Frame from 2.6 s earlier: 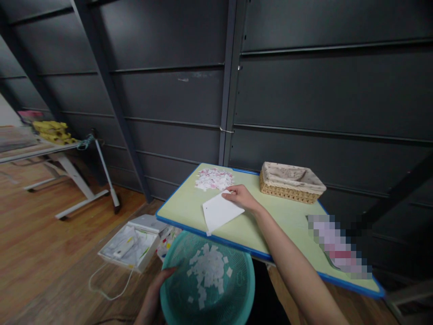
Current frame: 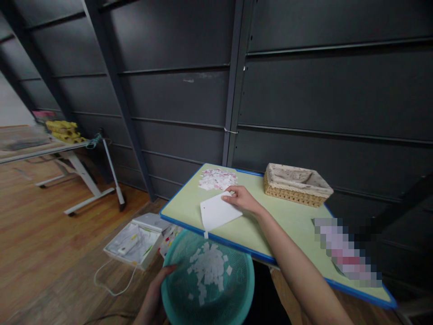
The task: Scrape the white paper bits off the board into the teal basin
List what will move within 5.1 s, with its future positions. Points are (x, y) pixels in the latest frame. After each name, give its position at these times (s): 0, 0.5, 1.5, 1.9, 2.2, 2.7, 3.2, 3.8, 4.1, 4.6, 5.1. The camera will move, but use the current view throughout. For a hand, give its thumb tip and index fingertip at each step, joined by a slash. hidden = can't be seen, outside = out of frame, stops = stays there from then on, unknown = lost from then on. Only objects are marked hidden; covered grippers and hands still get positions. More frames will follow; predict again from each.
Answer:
white plastic scraper: (220, 210) (235, 178) (220, 184) (219, 184) (218, 186) (224, 187) (219, 185) (226, 189) (225, 185) (221, 188) (229, 189)
right hand: (222, 199)/(224, 199) (241, 179)/(243, 175) (230, 184)/(226, 178) (230, 184)/(226, 178) (228, 186)/(225, 180) (234, 185)/(230, 178) (229, 185)/(226, 180) (236, 188)/(233, 180) (233, 185)/(231, 179) (231, 187)/(227, 182) (238, 186)/(236, 181)

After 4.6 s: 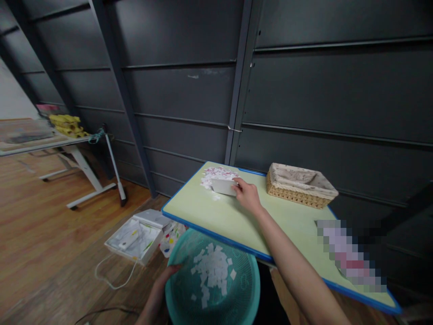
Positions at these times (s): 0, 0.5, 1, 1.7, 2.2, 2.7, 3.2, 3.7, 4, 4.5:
white plastic scraper: (224, 187) (232, 188) (234, 192) (236, 193) (233, 199) (228, 212) (240, 198) (229, 204) stops
right hand: (234, 186)/(231, 181) (241, 186)/(239, 180) (243, 188)/(241, 184) (244, 190)/(241, 185) (239, 194)/(237, 188) (233, 203)/(232, 201) (246, 193)/(244, 188) (235, 199)/(233, 196) stops

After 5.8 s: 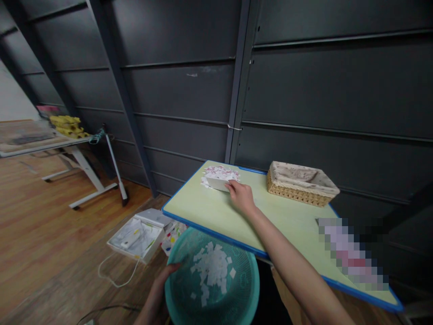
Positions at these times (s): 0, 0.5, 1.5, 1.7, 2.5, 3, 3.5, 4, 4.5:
white plastic scraper: (219, 184) (223, 181) (224, 183) (222, 181) (224, 184) (227, 184) (233, 186) (227, 184) (234, 183)
right hand: (228, 186)/(227, 187) (230, 183)/(229, 184) (233, 182)/(232, 182) (232, 182)/(230, 182) (234, 183)/(233, 183) (237, 182)/(235, 182) (243, 181)/(242, 182) (236, 182)/(234, 184) (244, 180)/(243, 182)

